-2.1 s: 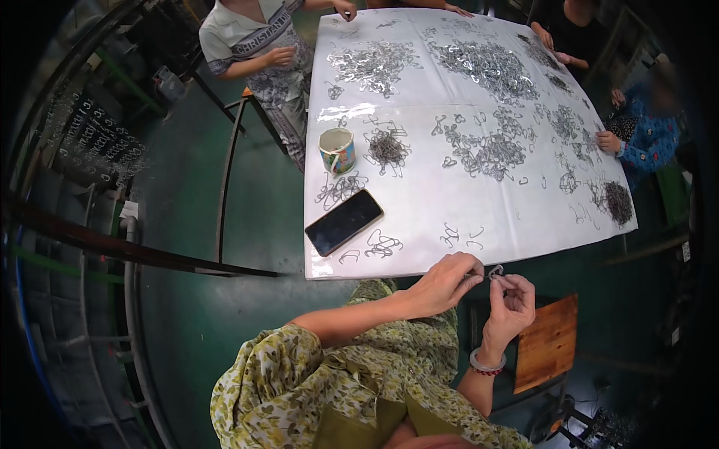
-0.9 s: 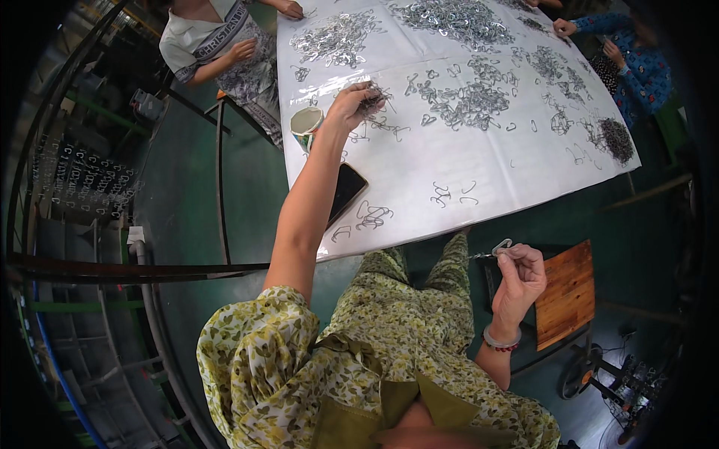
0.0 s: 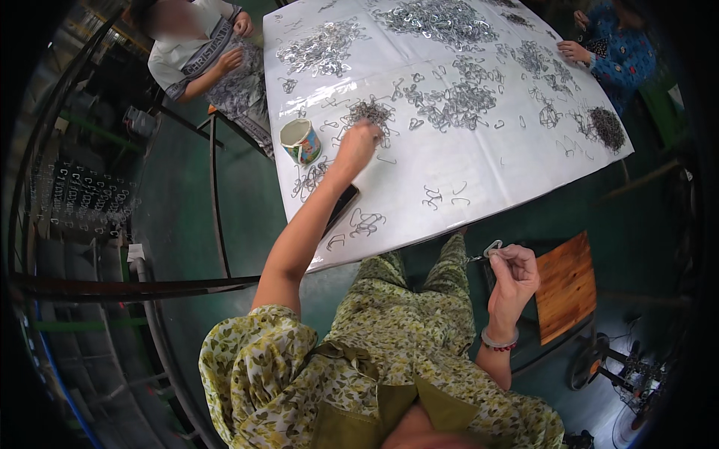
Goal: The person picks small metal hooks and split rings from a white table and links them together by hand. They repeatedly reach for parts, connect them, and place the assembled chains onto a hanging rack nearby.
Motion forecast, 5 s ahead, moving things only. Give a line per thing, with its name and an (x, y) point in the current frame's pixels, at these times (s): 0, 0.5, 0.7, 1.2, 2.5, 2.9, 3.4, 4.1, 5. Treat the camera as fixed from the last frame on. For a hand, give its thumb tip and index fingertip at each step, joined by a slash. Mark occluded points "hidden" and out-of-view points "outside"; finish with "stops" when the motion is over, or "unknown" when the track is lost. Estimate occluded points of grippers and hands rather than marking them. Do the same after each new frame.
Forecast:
chain of linked metal hooks: (483, 255) (469, 244) (471, 242) (473, 243) (462, 245) (469, 240) (466, 246) (461, 249) (473, 247)
left hand: (375, 141)/(380, 132) (393, 167)/(392, 163) (443, 203)/(443, 202) (468, 237)/(469, 228) (457, 245)/(456, 239) (461, 249)/(461, 242) (384, 153)/(382, 149) (382, 153)/(380, 153) (466, 251)/(468, 243)
right hand: (492, 257)/(505, 253) (478, 250)/(490, 242) (475, 249)/(487, 240) (469, 251)/(481, 241) (485, 192)/(484, 182) (481, 238)/(475, 223) (479, 234)/(488, 229) (478, 246)/(481, 239) (474, 252)/(477, 245)

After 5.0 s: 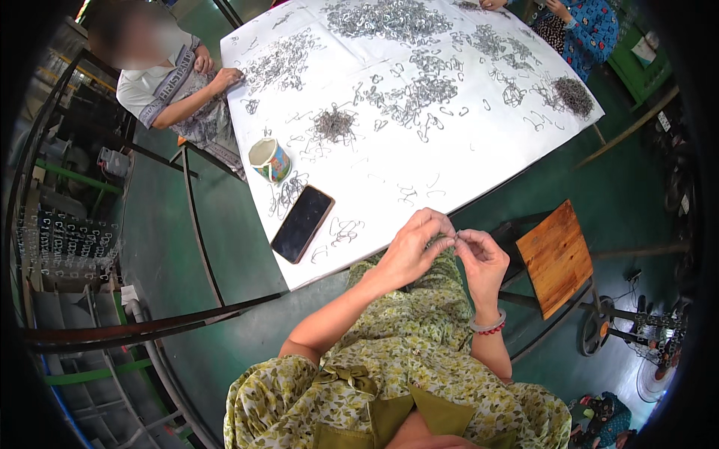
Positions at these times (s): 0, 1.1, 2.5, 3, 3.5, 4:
chain of linked metal hooks: (455, 237) (439, 257) (451, 238) (455, 227) (444, 230) (435, 230)
left hand: (448, 241)/(448, 234) (426, 236)/(425, 233) (374, 177)/(371, 170) (449, 223)/(449, 217) (437, 228)/(437, 226) (429, 230)/(429, 227)
right hand: (456, 241)/(458, 234) (419, 131)/(418, 130) (460, 240)/(461, 237) (460, 236)/(461, 234) (457, 193)/(457, 186) (450, 132)/(446, 125)

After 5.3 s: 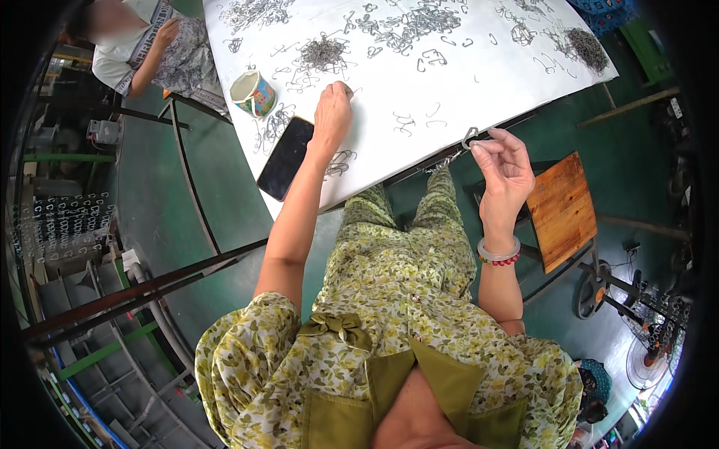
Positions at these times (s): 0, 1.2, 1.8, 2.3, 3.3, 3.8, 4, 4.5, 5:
chain of linked metal hooks: (452, 156) (552, 196) outside outside outside outside hidden hidden hidden
left hand: (350, 94)/(347, 92) (584, 182)/(593, 173) (471, 152)/(477, 149) (472, 143)/(477, 136) (470, 140)/(475, 133) (470, 139)/(475, 133) (469, 135)/(472, 129) (346, 121)/(334, 114) (336, 84)/(332, 84)
right hand: (475, 147)/(488, 130) (579, 209)/(593, 207) unknown

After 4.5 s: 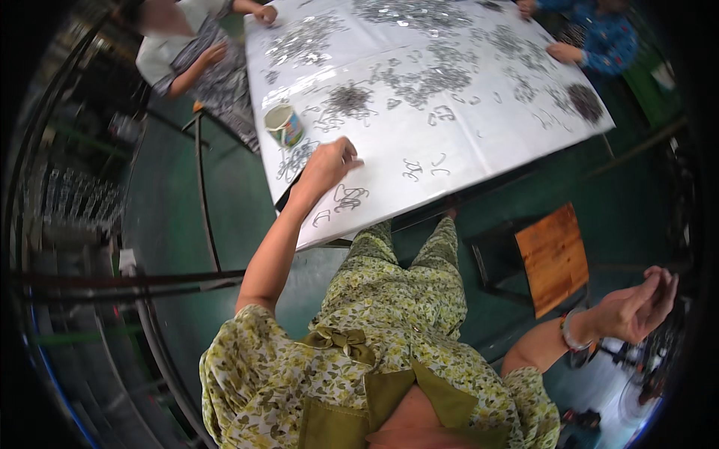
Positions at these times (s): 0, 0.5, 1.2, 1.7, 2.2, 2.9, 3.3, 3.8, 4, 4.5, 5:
short chain of linked metal hooks: hidden hidden (381, 150) (434, 163) (424, 169) (439, 178) (455, 181) (462, 188) (460, 194) (457, 205) (447, 204)
left hand: (360, 164)/(350, 156) (354, 131)/(350, 130) (379, 156)/(377, 154) (429, 159)/(427, 152) (420, 173)/(418, 169) (429, 187)/(428, 178) (405, 158)/(404, 144) (366, 116)/(365, 113) (367, 102)/(366, 99) (361, 117)/(361, 115) (434, 186)/(434, 186)
right hand: (657, 281)/(670, 278) (594, 220)/(594, 208) (447, 130)/(447, 127) (435, 172)/(437, 170) (452, 136)/(457, 129) (448, 178)/(449, 174) (460, 186)/(458, 184) (466, 194)/(465, 191) (466, 199)/(465, 196) (460, 212)/(460, 209) (450, 211)/(448, 209)

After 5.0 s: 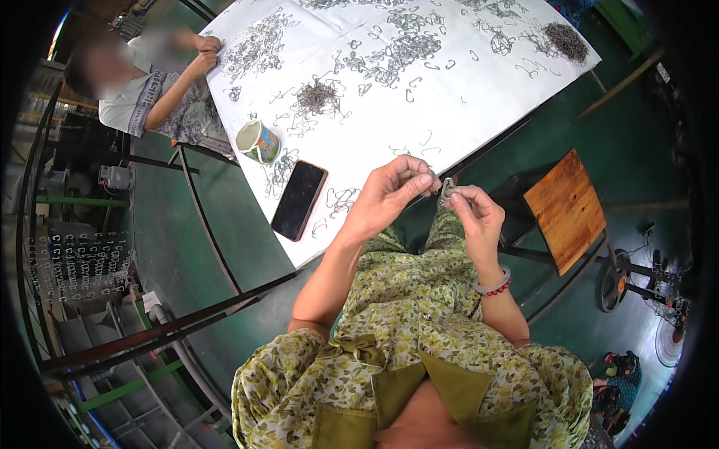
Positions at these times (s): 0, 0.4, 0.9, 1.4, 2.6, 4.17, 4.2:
short chain of linked metal hooks: (447, 190) (436, 191) (423, 196) (427, 201) (456, 179) (458, 192) (458, 190)
left hand: (428, 176)/(428, 175) (426, 176)/(426, 174) (417, 190)/(416, 187) (419, 194)/(419, 188) (358, 127)/(353, 123) (447, 193)/(445, 186) (446, 193)/(445, 186)
right hand: (451, 196)/(448, 194) (447, 195)/(447, 185) (412, 105)/(416, 104) (411, 98)/(409, 93) (469, 172)/(472, 165) (470, 182)/(469, 171) (476, 168)/(473, 159)

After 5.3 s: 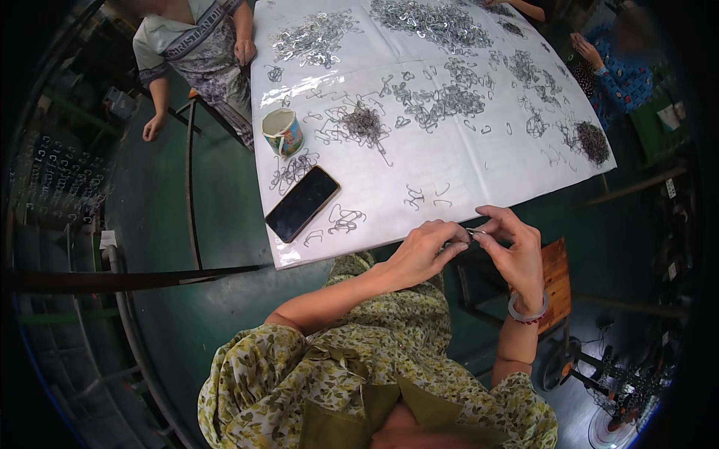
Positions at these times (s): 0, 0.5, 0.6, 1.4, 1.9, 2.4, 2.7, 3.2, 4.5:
short chain of linked metal hooks: (471, 235) (465, 242) (464, 245) (470, 246) (471, 244) (463, 238) (459, 242) (456, 246) (453, 239)
left hand: (460, 249)/(461, 240) (450, 251)/(451, 244) (452, 251)/(452, 244) (374, 159)/(376, 156) (460, 242)/(460, 236) (453, 240)/(454, 233) (449, 246)/(450, 237) (447, 251)/(448, 243) (318, 141)/(319, 138)
right hand: (480, 236)/(479, 212) (473, 232)/(476, 223) (470, 235)/(475, 227) (483, 241)/(485, 231) (474, 246)/(477, 238) (481, 226)/(483, 216) (441, 135)/(438, 130) (451, 162)/(448, 161) (476, 236)/(474, 226)

